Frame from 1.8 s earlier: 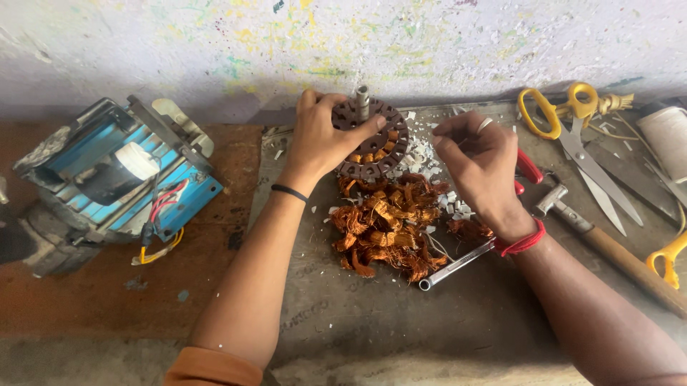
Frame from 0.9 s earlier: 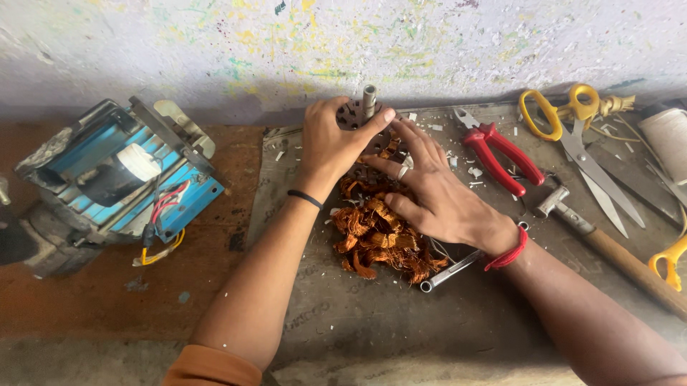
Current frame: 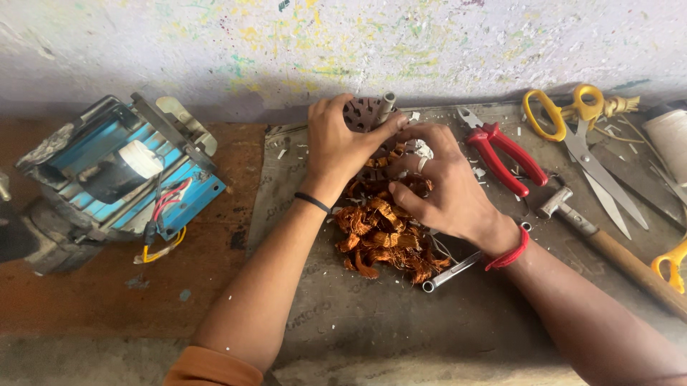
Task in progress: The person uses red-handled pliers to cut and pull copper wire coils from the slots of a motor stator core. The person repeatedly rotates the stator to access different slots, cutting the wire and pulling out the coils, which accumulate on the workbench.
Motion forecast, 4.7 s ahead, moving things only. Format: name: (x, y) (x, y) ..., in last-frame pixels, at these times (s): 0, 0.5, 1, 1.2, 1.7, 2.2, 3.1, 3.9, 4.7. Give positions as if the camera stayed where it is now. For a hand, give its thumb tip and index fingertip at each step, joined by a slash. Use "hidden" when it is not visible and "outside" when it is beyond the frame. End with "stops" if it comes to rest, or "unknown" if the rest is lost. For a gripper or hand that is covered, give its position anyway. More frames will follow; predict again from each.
left hand: (404, 123)/(353, 101) (407, 127)/(347, 98) (414, 135)/(349, 97) (416, 136)/(350, 98) (414, 136)/(350, 97) (415, 135)/(351, 97) (415, 134)/(351, 99) (414, 132)/(350, 97) (409, 129)/(348, 101)
right hand: (397, 192)/(395, 173) (391, 176)/(389, 159) (396, 169)/(395, 155) (400, 164)/(400, 151) (395, 166)/(397, 152) (394, 167)/(398, 155) (401, 175)/(392, 159) (395, 172)/(402, 160) (397, 168)/(418, 172)

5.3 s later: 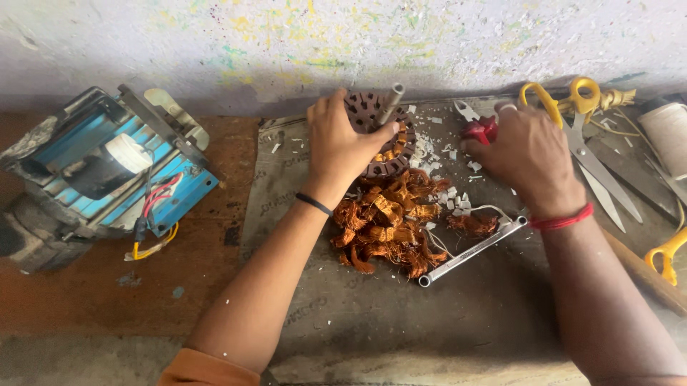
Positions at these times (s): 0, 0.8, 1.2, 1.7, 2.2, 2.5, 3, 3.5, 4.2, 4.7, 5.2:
round slotted stator core with shaft: (375, 133) (349, 109) (350, 104) (355, 104) (355, 105) (351, 106) (350, 104) (355, 104) (368, 113) (367, 111) (365, 109)
red-handled pliers: (483, 131) (453, 117) (445, 112) (477, 126) (448, 111) (438, 119) (448, 111) (451, 105) (448, 139) (444, 132) (440, 122)
small copper wire coil: hidden (376, 103) (379, 96) (384, 97) (382, 98) (380, 99) (379, 97) (384, 99) (395, 123) (395, 118) (395, 114)
left hand: (398, 127)/(345, 90) (356, 107)/(316, 78) (361, 106)/(311, 68) (368, 107)/(314, 70) (370, 106)/(317, 70) (367, 107)/(315, 70) (365, 107)/(315, 71) (369, 103)/(319, 64) (382, 120)/(344, 73) (377, 117)/(343, 71) (377, 115)/(341, 68)
right hand: (467, 145)/(500, 141) (468, 169)/(433, 114) (461, 130)/(431, 97) (466, 101)/(491, 68) (474, 124)/(446, 111) (476, 135)/(448, 112) (441, 116)/(472, 89) (489, 125)/(468, 90) (469, 141)/(458, 126) (455, 133)/(440, 112) (464, 136)/(439, 98)

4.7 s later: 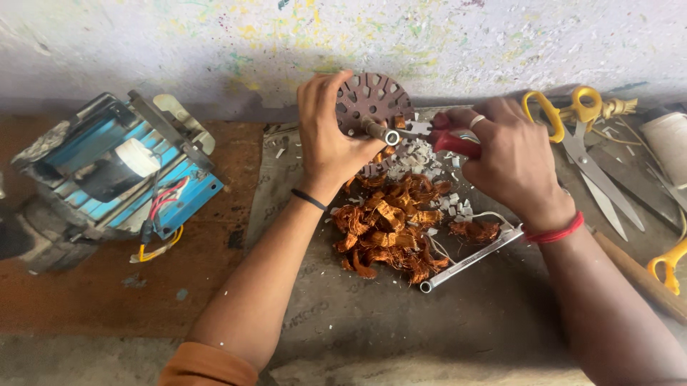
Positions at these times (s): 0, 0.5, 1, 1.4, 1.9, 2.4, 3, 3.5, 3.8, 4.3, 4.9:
round slotted stator core with shaft: (372, 115) (370, 112) (368, 115) (372, 113) (373, 113) (372, 121) (384, 123) (356, 107) (356, 107) (358, 109) (395, 128)
red-handled pliers: (447, 135) (443, 125) (442, 126) (445, 137) (441, 141) (456, 113) (460, 128) (448, 147) (440, 166) (474, 149) (463, 147)
small copper wire coil: (399, 122) (400, 118) (399, 119) (406, 115) (406, 114) (404, 116) (419, 115) (411, 165) hidden hidden hidden
left hand: (382, 121)/(350, 76) (383, 119)/(348, 73) (378, 117)/(346, 72) (380, 116)/(349, 73) (381, 118)/(350, 73) (381, 121)/(352, 75) (398, 133)/(371, 81) (361, 105)/(323, 71) (361, 107)/(324, 72) (359, 106)/(332, 76) (402, 130)/(372, 79)
right hand: (459, 137)/(444, 116) (467, 140)/(442, 102) (462, 146)/(445, 103) (461, 148)/(435, 127) (469, 166)/(458, 152) (461, 128)/(453, 87) (478, 155)/(464, 137) (471, 165)/(433, 120) (476, 175)/(424, 129) (497, 173)/(489, 134) (448, 135)/(442, 131)

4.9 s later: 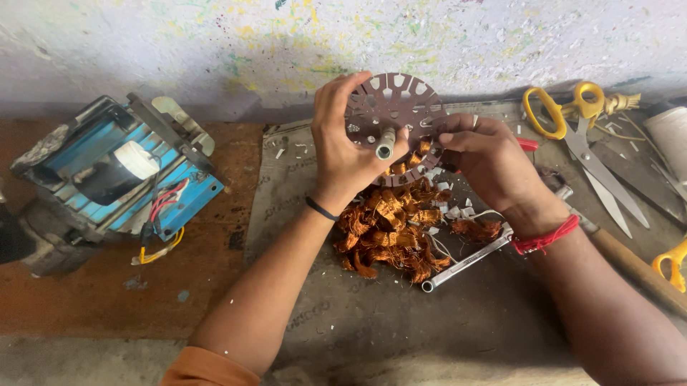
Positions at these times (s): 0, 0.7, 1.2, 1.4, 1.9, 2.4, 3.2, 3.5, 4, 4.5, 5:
round slotted stator core with shaft: (393, 128) (394, 128) (394, 125) (399, 126) (404, 127) (404, 127) (402, 128) (405, 127) (406, 131) (400, 132) (408, 141)
left hand: (401, 130)/(369, 79) (401, 130)/(371, 79) (408, 131)/(372, 80) (411, 134)/(379, 81) (417, 138)/(383, 81) (418, 140)/(386, 83) (419, 138)/(383, 81) (418, 135)/(385, 83) (397, 126)/(389, 98) (392, 104)/(416, 105) (403, 118)/(418, 122)
right hand: (447, 134)/(440, 130) (439, 140)/(443, 124) (437, 132)/(442, 115) (438, 136)/(439, 121) (435, 137)/(436, 121) (433, 143)/(431, 127) (436, 137)/(441, 126) (431, 134)/(453, 108) (479, 114)/(451, 110) (438, 137)/(441, 123) (447, 139)/(444, 144)

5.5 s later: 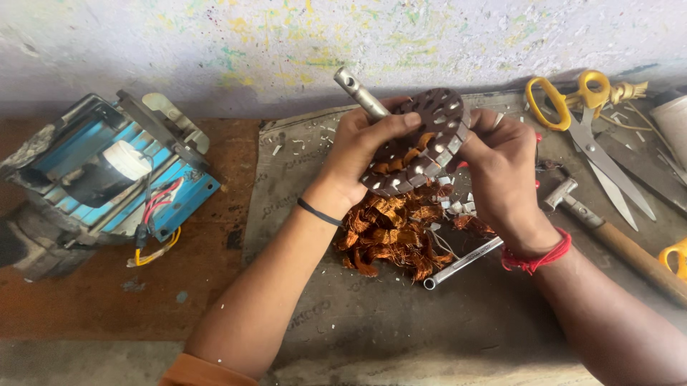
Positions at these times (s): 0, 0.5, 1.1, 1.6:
left hand: (409, 124)/(412, 125) (408, 127)/(419, 127) (416, 142)/(397, 98) (416, 146)/(391, 90)
right hand: (455, 126)/(445, 134) (442, 131)/(479, 82) (475, 150)/(445, 124) (443, 153)/(435, 137)

